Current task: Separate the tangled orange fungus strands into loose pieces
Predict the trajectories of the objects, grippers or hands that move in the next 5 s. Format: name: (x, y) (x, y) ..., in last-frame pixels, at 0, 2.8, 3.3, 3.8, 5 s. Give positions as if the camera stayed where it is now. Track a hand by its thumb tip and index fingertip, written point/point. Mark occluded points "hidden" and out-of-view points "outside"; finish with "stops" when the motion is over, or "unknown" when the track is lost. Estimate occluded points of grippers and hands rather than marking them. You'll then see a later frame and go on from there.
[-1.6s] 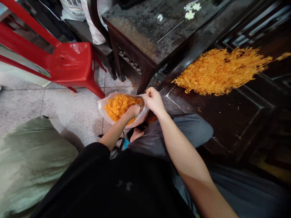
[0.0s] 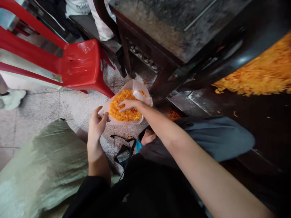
tangled bundle of orange strands: (261, 74) hidden (268, 53) outside hidden
right hand: (121, 111)/(119, 106) (275, 166)/(269, 150) outside outside unknown

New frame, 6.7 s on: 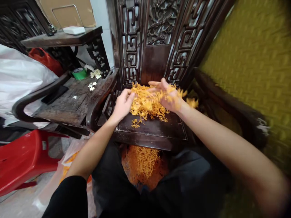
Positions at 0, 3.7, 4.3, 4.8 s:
tangled bundle of orange strands: (149, 102) (155, 99) stops
long branched orange sprig: hidden (155, 137) (175, 126) (175, 129)
right hand: (158, 83)/(147, 86) (154, 127)/(154, 127) (179, 115)/(174, 116) (168, 113)/(167, 113)

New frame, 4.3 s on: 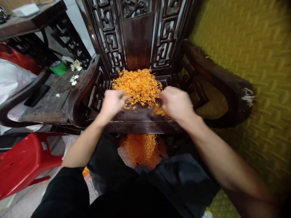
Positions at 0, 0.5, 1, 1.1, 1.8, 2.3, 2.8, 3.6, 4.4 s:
long branched orange sprig: (159, 110) (157, 114) (167, 108) (169, 110) (155, 107) (151, 102) (146, 105) (171, 106) (150, 113)
left hand: (130, 98)/(129, 101) (150, 100)/(151, 102) (141, 117)/(143, 117) (140, 120)/(144, 115) (145, 105)/(145, 101) (143, 101)/(142, 102) (149, 99)/(148, 101) (138, 92)/(135, 93) (140, 85)/(135, 91)
right hand: (163, 99)/(158, 101) (147, 99)/(148, 99) (164, 88)/(165, 89) (163, 88)/(164, 90) (151, 99)/(157, 86) (158, 97)/(157, 85) (150, 103)/(143, 94) (170, 90)/(167, 92) (159, 109)/(149, 110)

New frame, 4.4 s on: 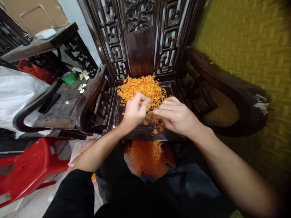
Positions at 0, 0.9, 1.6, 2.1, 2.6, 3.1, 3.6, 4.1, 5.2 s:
long branched orange sprig: (155, 120) (159, 120) (162, 113) (161, 113) (169, 110) (177, 108) (167, 107) (164, 100) (171, 93)
left hand: (144, 92)/(139, 98) (164, 108)/(157, 112) (165, 114)/(164, 104) (156, 92)/(155, 94) unknown
right hand: (164, 115)/(154, 117) (159, 107)/(163, 99) (157, 99)/(164, 96) (156, 100)/(157, 101) unknown

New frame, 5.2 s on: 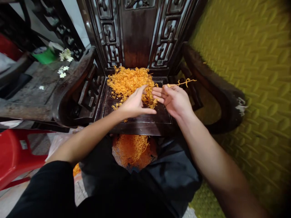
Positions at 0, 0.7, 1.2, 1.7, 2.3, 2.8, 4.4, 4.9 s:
long branched orange sprig: (166, 88) (155, 101) (166, 99) (160, 100) (163, 101) (159, 106) (161, 113) (159, 113)
left hand: (151, 111)/(147, 87) (148, 96)/(145, 95) (132, 101)/(131, 98) (156, 108)/(153, 92) (143, 93)/(146, 97) unknown
right hand: (163, 82)/(165, 87) (148, 100)/(155, 100) (162, 98)/(171, 98) (156, 96)/(165, 97) (161, 96)/(168, 97) (154, 101)/(163, 102) (230, 75)/(200, 104) (197, 80)/(187, 104)

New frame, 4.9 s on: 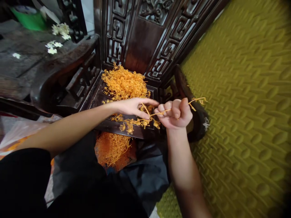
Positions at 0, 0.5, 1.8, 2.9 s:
long branched orange sprig: (151, 117) (136, 105) hidden hidden
left hand: (150, 114)/(156, 105) (146, 92)/(139, 99) (149, 97)/(149, 87) (151, 116)/(153, 103)
right hand: (188, 95)/(175, 113) (166, 102)/(176, 92) (144, 103)/(144, 105) (147, 101)/(148, 106)

